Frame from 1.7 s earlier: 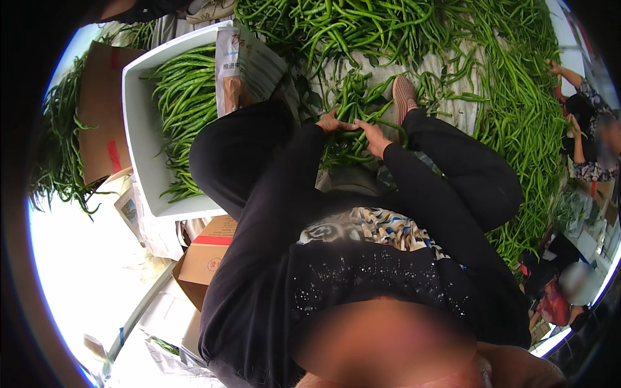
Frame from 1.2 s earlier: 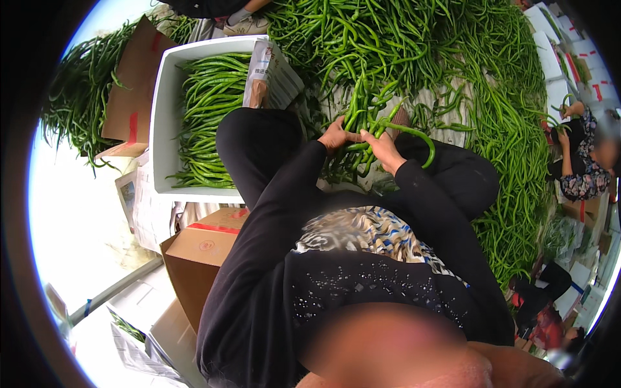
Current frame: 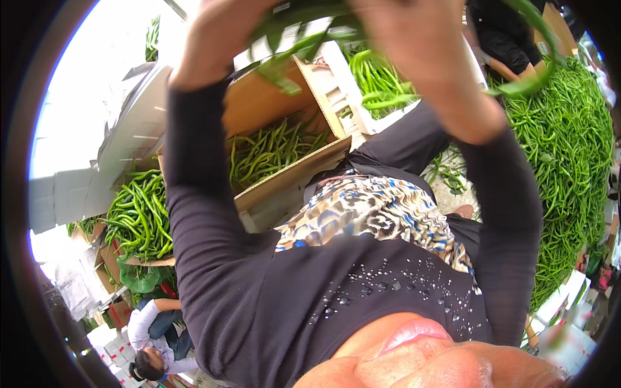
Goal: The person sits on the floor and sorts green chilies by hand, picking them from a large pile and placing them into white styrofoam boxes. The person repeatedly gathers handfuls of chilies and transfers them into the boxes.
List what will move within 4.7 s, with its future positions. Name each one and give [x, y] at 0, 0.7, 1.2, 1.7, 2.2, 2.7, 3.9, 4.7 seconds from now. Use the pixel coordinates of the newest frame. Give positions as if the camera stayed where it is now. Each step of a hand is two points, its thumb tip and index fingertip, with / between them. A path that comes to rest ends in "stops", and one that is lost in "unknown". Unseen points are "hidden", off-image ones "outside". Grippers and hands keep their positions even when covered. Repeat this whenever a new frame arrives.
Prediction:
handful of thin green chilies: hidden hidden [373, 132] [370, 147] hidden hidden [404, 192] [410, 189]
few short green chilies: hidden hidden hidden hidden hidden [439, 188] [477, 184] hidden
left hand: outside [337, 62]/[324, 62] [376, 124]/[382, 117] [386, 151]/[383, 151] [376, 157]/[374, 155] [386, 178]/[383, 178] [391, 188]/[387, 190] [418, 179]/[414, 183]
right hand: outside [437, 140]/[429, 126] [498, 171]/[493, 164] [508, 182]/[503, 177] [449, 201]/[451, 201] [441, 194]/[446, 194] [471, 186]/[469, 184] [457, 197]/[457, 190]

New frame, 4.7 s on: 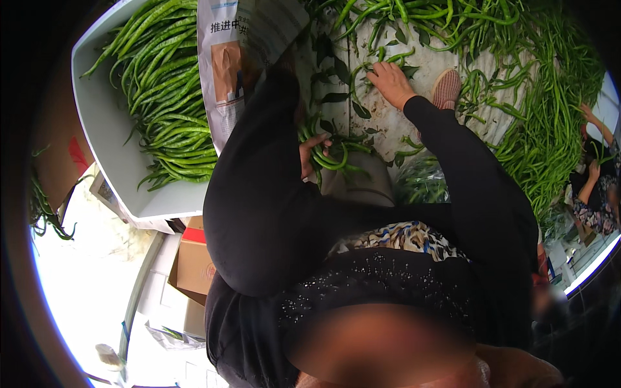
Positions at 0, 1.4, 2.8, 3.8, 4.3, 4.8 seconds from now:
handful of thin green chilies: [330, 155] [322, 148] [297, 137] stops
left hand: [323, 136]/[326, 140] [325, 134]/[327, 136] [305, 120]/[306, 124] stops
right hand: [381, 82]/[372, 76] [460, 81]/[460, 75] [500, 91]/[494, 91] [483, 150]/[482, 152] [490, 97]/[490, 95] [503, 80]/[509, 87]

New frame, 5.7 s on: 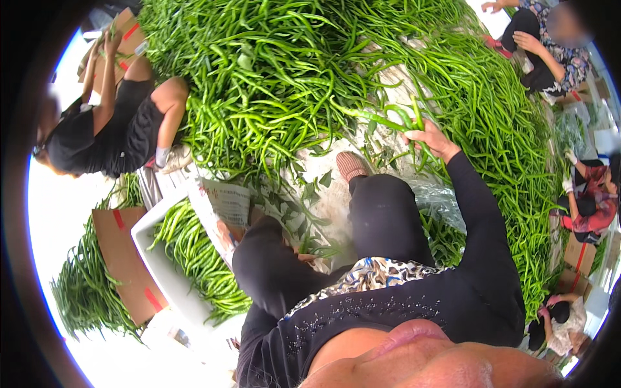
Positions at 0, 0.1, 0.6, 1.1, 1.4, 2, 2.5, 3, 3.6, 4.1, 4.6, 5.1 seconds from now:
handful of thin green chilies: [312, 247] [302, 259] [238, 327] [226, 346] [226, 365] outside hidden hidden hidden hidden hidden hidden
small bunch of curved green chilies: [400, 120] [403, 114] [387, 113] [201, 300] [256, 353] [264, 254] [461, 165] hidden hidden hidden hidden hidden
left hand: [312, 256]/[312, 251] [304, 263]/[303, 260] [240, 314]/[240, 312] [210, 349]/[206, 331] [229, 369]/[217, 357] outside [265, 379]/[262, 375] [211, 333]/[211, 327] [280, 202]/[278, 198] [316, 206]/[315, 188] [328, 188]/[325, 175] [320, 277]/[325, 265]
right hand: [408, 132]/[405, 132] [414, 131]/[409, 125] [385, 123]/[372, 96] [230, 328]/[198, 307] [261, 352]/[226, 353] [247, 275]/[217, 261] [442, 169]/[436, 157] [448, 243]/[456, 233] [376, 154]/[377, 150] [341, 192]/[325, 189] [331, 157]/[328, 153] [336, 138]/[343, 130]

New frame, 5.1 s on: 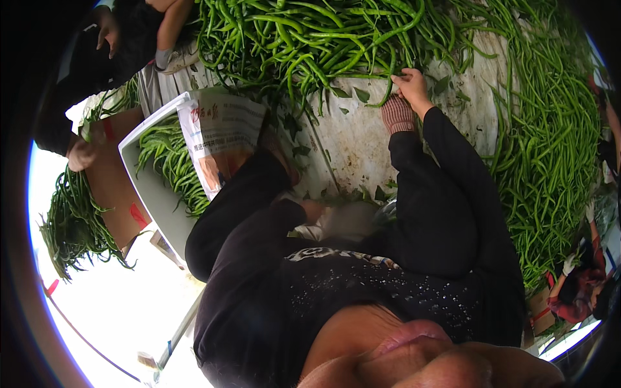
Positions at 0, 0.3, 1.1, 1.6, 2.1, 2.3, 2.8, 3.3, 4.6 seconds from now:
bunch of long green chilies: hidden hidden hidden hidden [381, 3] [413, 27] [377, 98] [275, 91] [220, 90]
left hand: [316, 218]/[325, 206] [323, 170]/[328, 162] [352, 114]/[356, 114] [369, 72]/[362, 65] [388, 106]/[382, 110] [374, 125]/[369, 115] [359, 106]/[361, 97] [292, 87]/[298, 86] [230, 77]/[245, 75]
right hand: [390, 77]/[401, 70] [383, 82]/[388, 75] [394, 87]/[396, 84] [390, 86]/[388, 83] [396, 16]/[401, 10] [429, 52]/[432, 45] [398, 49]/[389, 35] [384, 21]/[379, 20] [349, 45]/[354, 37]

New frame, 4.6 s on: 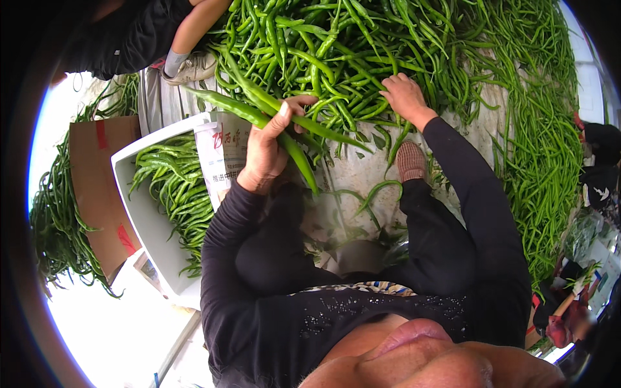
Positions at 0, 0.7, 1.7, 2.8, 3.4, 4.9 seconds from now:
bunch of long green chilies: [272, 121] [291, 142] [308, 146] [322, 146] [320, 142] [365, 190]
slender green chili: hidden hidden hidden [345, 52] [358, 45] hidden
left hand: [288, 109]/[301, 111] [301, 122]/[309, 132] [325, 137]/[326, 143] [336, 143]/[342, 140] [333, 139]/[337, 137] [360, 197]/[362, 180]
right hand: [381, 91]/[386, 83] [468, 172]/[461, 163] [400, 103]/[392, 96] [358, 72]/[361, 61] [367, 53]/[373, 56] [382, 177]/[363, 165]

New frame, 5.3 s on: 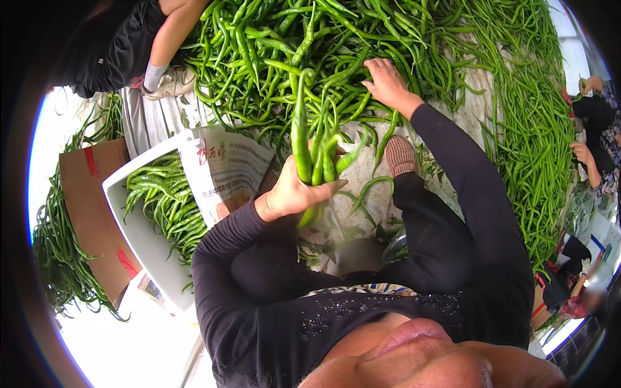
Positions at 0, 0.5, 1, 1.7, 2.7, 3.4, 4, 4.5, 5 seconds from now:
bunch of long green chilies: [314, 160] [291, 164] [295, 166] [301, 167] [299, 170] [318, 159] [305, 166] [318, 165] [301, 163]
slender green chili: [347, 72] [361, 84] [391, 201] hidden hidden hidden hidden hidden hidden
long curved green chili: [387, 136] [387, 136] [387, 136] [387, 136] [372, 162] [351, 169] hidden hidden hidden
curved green chili: hidden hidden hidden hidden hidden hidden hidden [366, 119] [322, 124]
left hand: [340, 187]/[336, 156] [308, 157]/[309, 148] [306, 154]/[308, 150] [316, 157]/[321, 148] [303, 152]/[310, 142] [326, 161]/[339, 142] [311, 159]/[320, 151] [332, 166]/[340, 144] [309, 157]/[318, 143]
right hand: [365, 78]/[367, 68] [394, 91]/[384, 93] [400, 170]/[393, 166] [421, 102]/[420, 96] [380, 161]/[370, 156] [339, 155]/[331, 151] [424, 117]/[415, 103] [354, 147]/[351, 137] [372, 109]/[367, 98]

